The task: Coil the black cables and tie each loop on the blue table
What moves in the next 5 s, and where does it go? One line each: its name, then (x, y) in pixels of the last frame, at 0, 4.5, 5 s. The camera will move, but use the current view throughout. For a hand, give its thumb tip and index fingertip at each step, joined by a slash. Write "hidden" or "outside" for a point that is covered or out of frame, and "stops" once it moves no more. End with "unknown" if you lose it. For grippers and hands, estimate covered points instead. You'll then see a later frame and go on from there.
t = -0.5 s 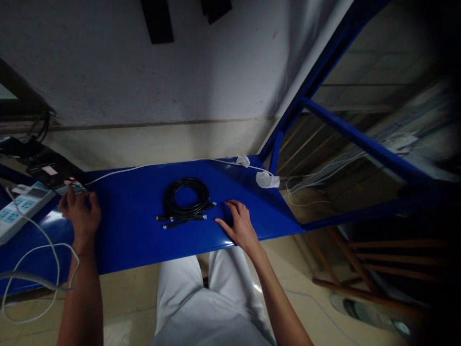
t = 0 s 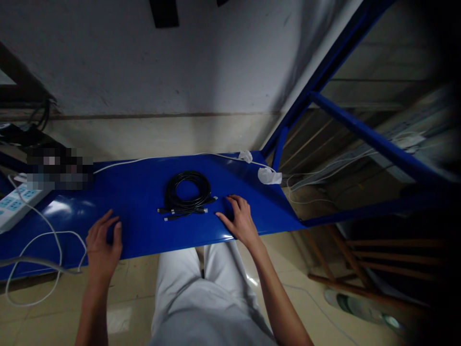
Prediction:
right hand: (219, 214)/(225, 197) (135, 305)/(133, 308) (184, 214)/(183, 197)

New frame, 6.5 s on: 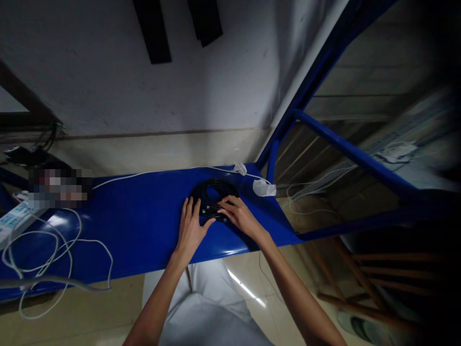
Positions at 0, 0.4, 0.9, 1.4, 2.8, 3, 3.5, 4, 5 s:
coiled black cable: (217, 196) (222, 195) (223, 193) (229, 175) (168, 220) stops
left hand: (213, 218)/(200, 198) (219, 213)/(209, 191) (222, 205)/(225, 201) (220, 196)/(229, 191) (163, 203)/(162, 203) (161, 204)/(161, 204) (160, 204)/(160, 205) (150, 201)/(148, 202) (178, 228)/(182, 229)
right hand: (220, 212)/(215, 205) (225, 206)/(221, 203) (231, 207)/(226, 202) (241, 196)/(228, 191) (176, 242)/(167, 234) (178, 239)/(166, 234) (180, 232)/(171, 231) (183, 225)/(182, 222) (186, 222)/(190, 215)

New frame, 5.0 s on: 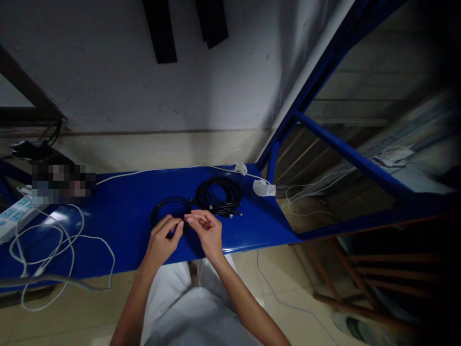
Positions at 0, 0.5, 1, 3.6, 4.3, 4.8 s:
coiled black cable: (218, 194) (218, 194) (218, 194) (218, 195) (204, 195) (173, 212)
left hand: (180, 225)/(183, 225) (145, 190)/(146, 185) (117, 201)/(113, 196) (120, 200)/(115, 193) (181, 210)/(181, 202) (167, 188)/(170, 185)
right hand: (188, 218)/(192, 212) (216, 219)/(213, 209) (218, 221)/(215, 209) (225, 208)/(220, 199) (215, 215)/(205, 205) (180, 241)/(170, 238)

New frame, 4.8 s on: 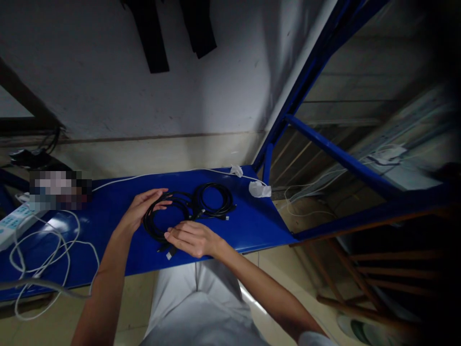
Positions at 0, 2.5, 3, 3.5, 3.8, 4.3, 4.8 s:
coiled black cable: (169, 215) (171, 205) (169, 201) (170, 196) (169, 200) (175, 206) (172, 213)
left hand: (163, 192)/(166, 189) (104, 201)/(83, 194) (106, 202)/(89, 191) (105, 199)/(94, 191) (140, 196)/(135, 186) (167, 190)/(169, 183) (158, 199)/(160, 193)
right hand: (175, 244)/(165, 242) (189, 200)/(172, 190) (184, 195)/(165, 187) (183, 191)/(166, 180) (178, 191)/(162, 181) (194, 171)/(185, 162) (164, 180)/(161, 178)

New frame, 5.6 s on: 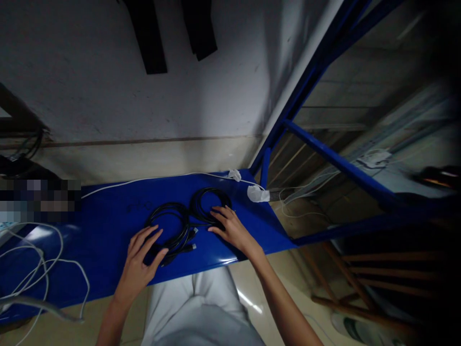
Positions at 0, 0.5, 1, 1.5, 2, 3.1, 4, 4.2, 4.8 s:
coiled black cable: (212, 206) (212, 206) (214, 210) (218, 213) (220, 213) (181, 221) stops
left hand: (165, 247)/(164, 230) (172, 255)/(175, 239) (171, 255)/(176, 240) (170, 255)/(178, 240) (185, 248)/(190, 231) (183, 201)/(182, 198) (139, 200)/(142, 195) (133, 200)/(136, 192) (84, 199)/(85, 197)
right hand: (210, 229)/(207, 212) (218, 230)/(214, 220) (226, 228)/(215, 221) (228, 229)/(218, 221) (236, 224)/(223, 218) (196, 244)/(187, 241) (182, 234)/(176, 230) (182, 234)/(175, 230) (180, 240)/(173, 234)

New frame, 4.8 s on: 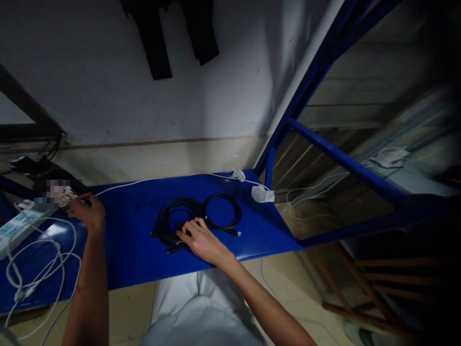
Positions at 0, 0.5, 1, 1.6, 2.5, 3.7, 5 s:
coiled black cable: (222, 211) (222, 211) (224, 212) (236, 198) (170, 211) (178, 228) (174, 228)
left hand: (95, 198)/(95, 196) (116, 207)/(117, 205) (135, 211)/(136, 207) (117, 206)/(116, 202) (167, 189)/(170, 183) (168, 203)/(165, 203) (161, 208)/(164, 205)
right hand: (183, 238)/(177, 232) (202, 236)/(202, 218) (222, 230)/(221, 225) (235, 214)/(233, 212) (178, 232)/(174, 231) (187, 253)/(182, 251) (192, 249)/(181, 251)

